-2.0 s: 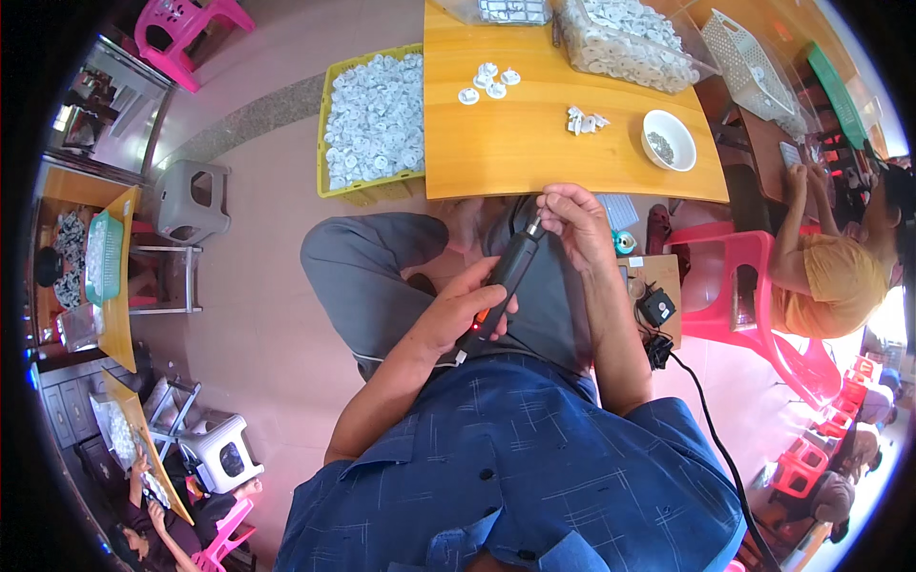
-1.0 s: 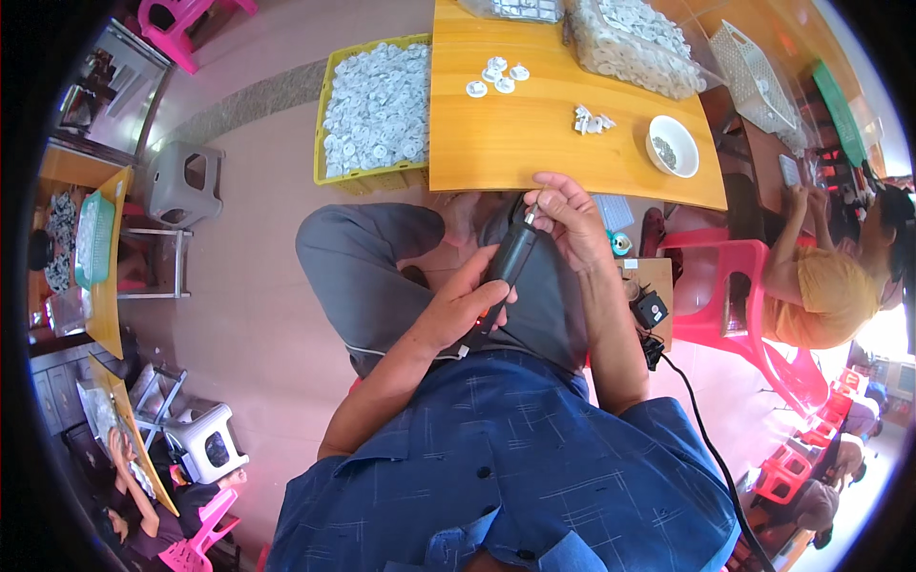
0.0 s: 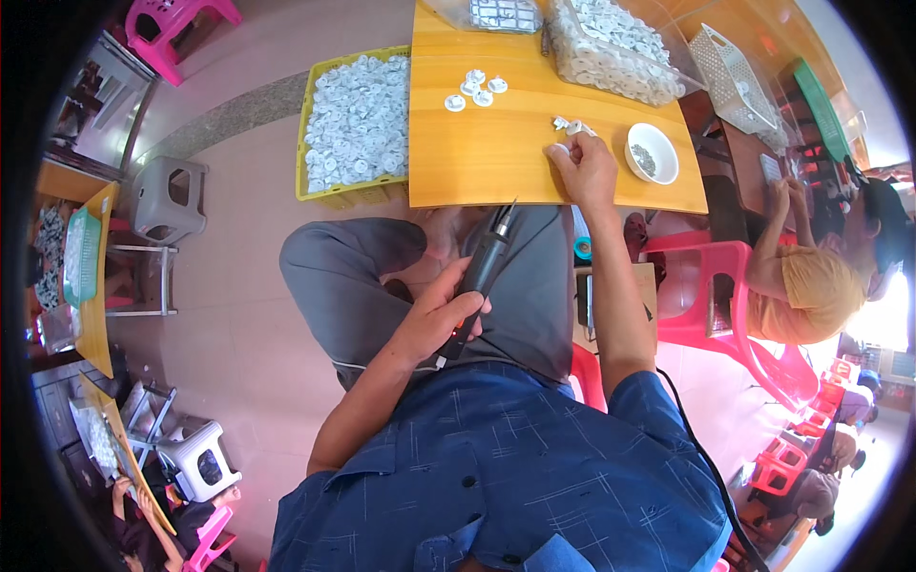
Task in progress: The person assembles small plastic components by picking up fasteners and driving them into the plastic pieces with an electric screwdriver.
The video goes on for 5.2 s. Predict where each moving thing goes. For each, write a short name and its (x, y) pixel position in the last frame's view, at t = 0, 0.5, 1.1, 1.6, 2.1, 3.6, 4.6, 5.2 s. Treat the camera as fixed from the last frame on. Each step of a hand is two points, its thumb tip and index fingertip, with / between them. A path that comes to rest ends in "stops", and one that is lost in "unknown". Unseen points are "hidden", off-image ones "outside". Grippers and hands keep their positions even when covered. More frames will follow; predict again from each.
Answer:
black electric screwdriver: (481, 276) (485, 276) (487, 284) (488, 282) (488, 280) (484, 284) (476, 290) (480, 310)
round white plastic piece: (561, 147) (561, 177) (549, 204) (538, 205) (536, 208) (532, 215) (576, 189) (562, 154)
right hand: (553, 151)/(570, 147) (556, 179)/(558, 170) (541, 204)/(538, 186) (534, 208)/(529, 192) (531, 212)/(526, 196) (525, 219)/(520, 206) (570, 190)/(567, 176) (559, 153)/(561, 142)

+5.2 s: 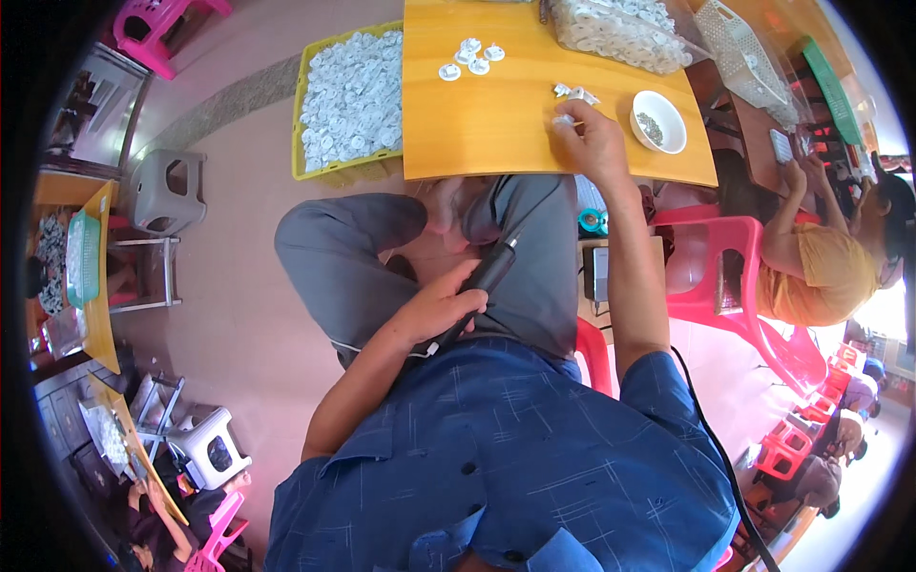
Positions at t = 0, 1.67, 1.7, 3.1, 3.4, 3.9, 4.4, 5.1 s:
left hand: (486, 298)/(493, 285) (491, 315)/(500, 285) (491, 316)/(500, 285) (491, 313)/(494, 281) (493, 314)/(496, 282) (496, 314)/(501, 283) (496, 306)/(505, 270) (490, 299)/(497, 261)
right hand: (561, 121)/(562, 109) (641, 117)/(646, 119) (640, 116)/(645, 118) (630, 109)/(635, 106) (628, 113)/(631, 114) (634, 108)/(642, 113) (629, 135)/(624, 135) (527, 188)/(526, 188)

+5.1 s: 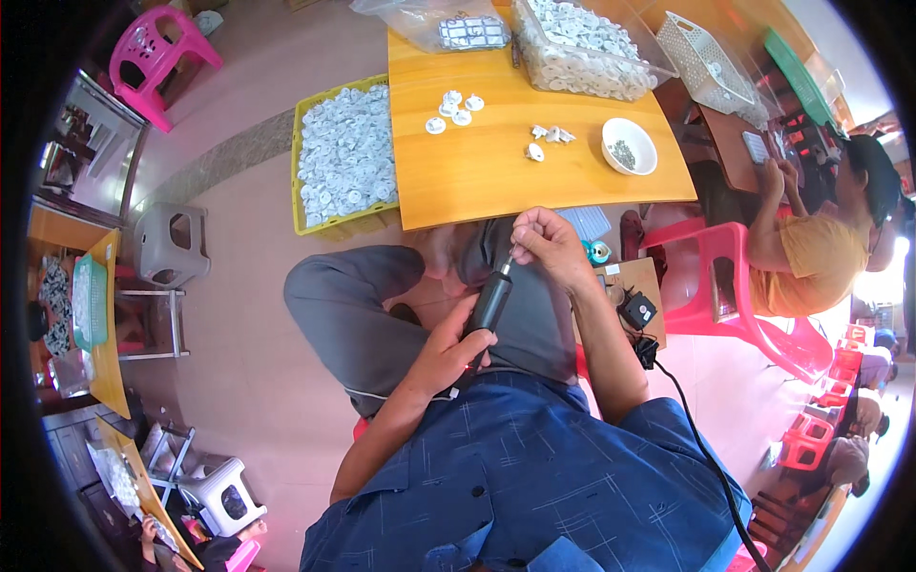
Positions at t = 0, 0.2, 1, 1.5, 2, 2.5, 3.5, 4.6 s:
round white plastic piece: (535, 152) (535, 152) (535, 152) (534, 149) (535, 161) (539, 217) (534, 224) (530, 230)
left hand: (491, 336)/(495, 300) (489, 334)/(492, 300) (478, 327)/(484, 297) (479, 327)/(484, 298) (481, 328)/(484, 297) (494, 322)/(499, 292) (503, 319)/(503, 287) (493, 315)/(498, 291)
right hand: (516, 229)/(515, 229) (511, 228)/(511, 228) (528, 184)/(525, 173) (538, 157)/(539, 141) (528, 165)/(530, 157) (533, 219)/(534, 207) (526, 231)/(521, 215) (526, 239)/(518, 225)

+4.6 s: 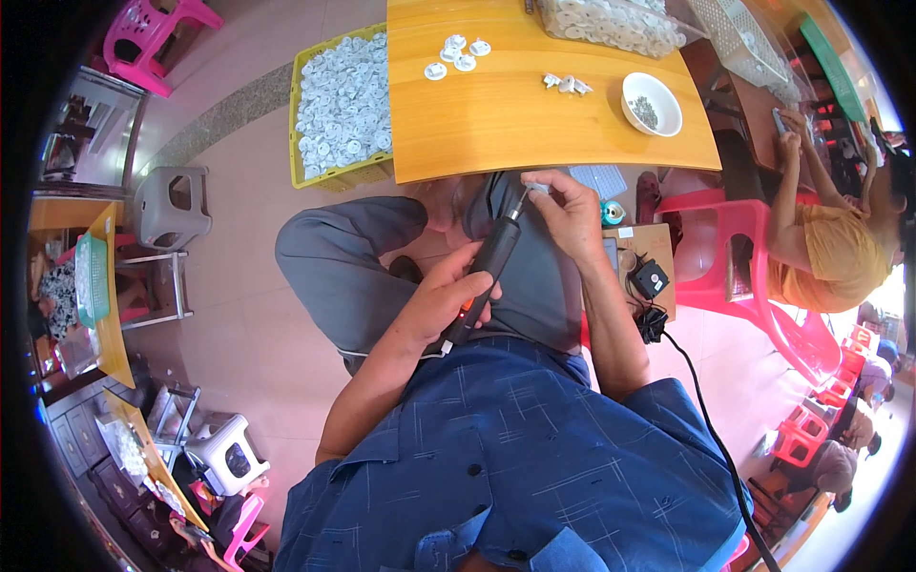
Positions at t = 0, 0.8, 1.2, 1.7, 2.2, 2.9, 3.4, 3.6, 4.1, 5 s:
round white plastic piece: (537, 186) (538, 186) (538, 187) (538, 187) (539, 182) (528, 101) (483, 62) stops
right hand: (533, 195)/(525, 179) (533, 193)/(528, 176) (533, 192)/(528, 177) (530, 189)/(526, 178) (530, 182)/(527, 170) (503, 103)/(510, 65) (642, 89)/(644, 85) (635, 105)/(637, 101) (636, 96)/(638, 99) (540, 164)/(535, 177)

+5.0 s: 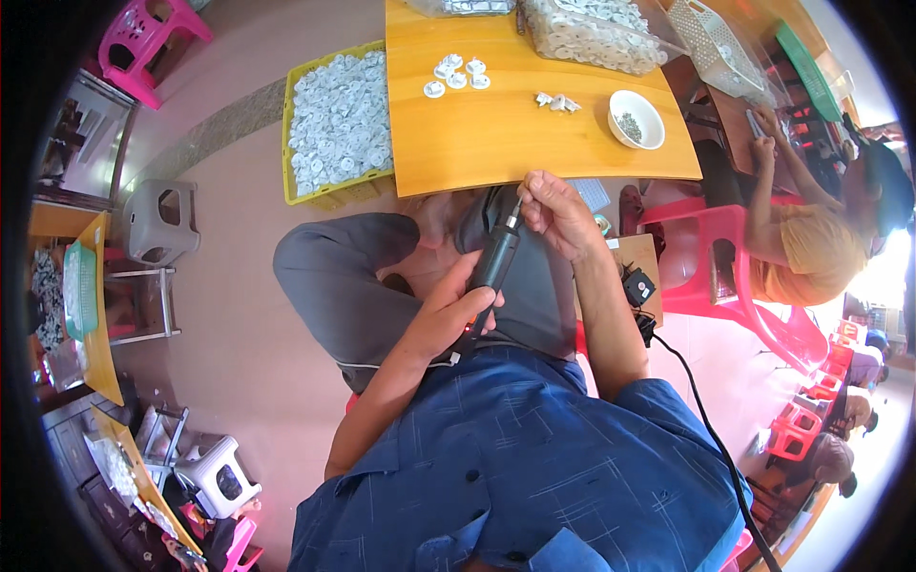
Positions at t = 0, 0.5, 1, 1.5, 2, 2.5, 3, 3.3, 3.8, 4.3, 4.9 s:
round white plastic piece: (544, 99) (544, 99) (544, 99) (541, 103) (538, 140) (537, 184) (523, 190) stops
right hand: (535, 178)/(530, 191) (528, 187)/(523, 198) (538, 144)/(531, 132) (539, 109)/(544, 99) (543, 141)/(536, 130) (531, 187)/(530, 174) (518, 195)/(512, 179) (517, 193)/(512, 178) (516, 194)/(511, 180) (515, 198)/(510, 182) (517, 203)/(510, 186)

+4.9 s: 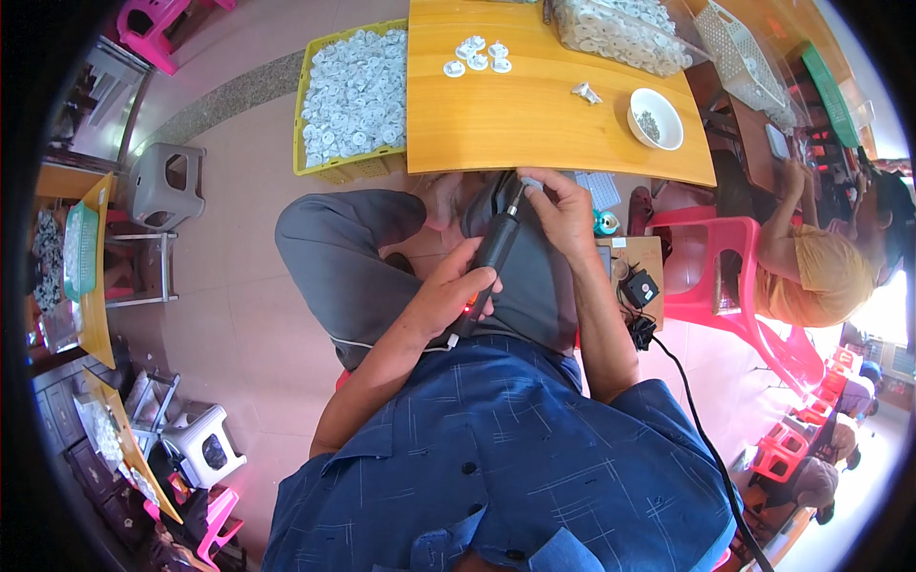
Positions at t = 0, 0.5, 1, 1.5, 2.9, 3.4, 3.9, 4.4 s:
round white plastic piece: (531, 182) (529, 186) (527, 187) (528, 188) (535, 178) (526, 108) (471, 75) (471, 75)
right hand: (529, 191)/(523, 172) (528, 194)/(520, 178) (526, 195)/(518, 178) (526, 196)/(517, 179) (528, 181)/(522, 171) (525, 128)/(527, 95) (612, 106)/(618, 86) (639, 117)/(643, 117)

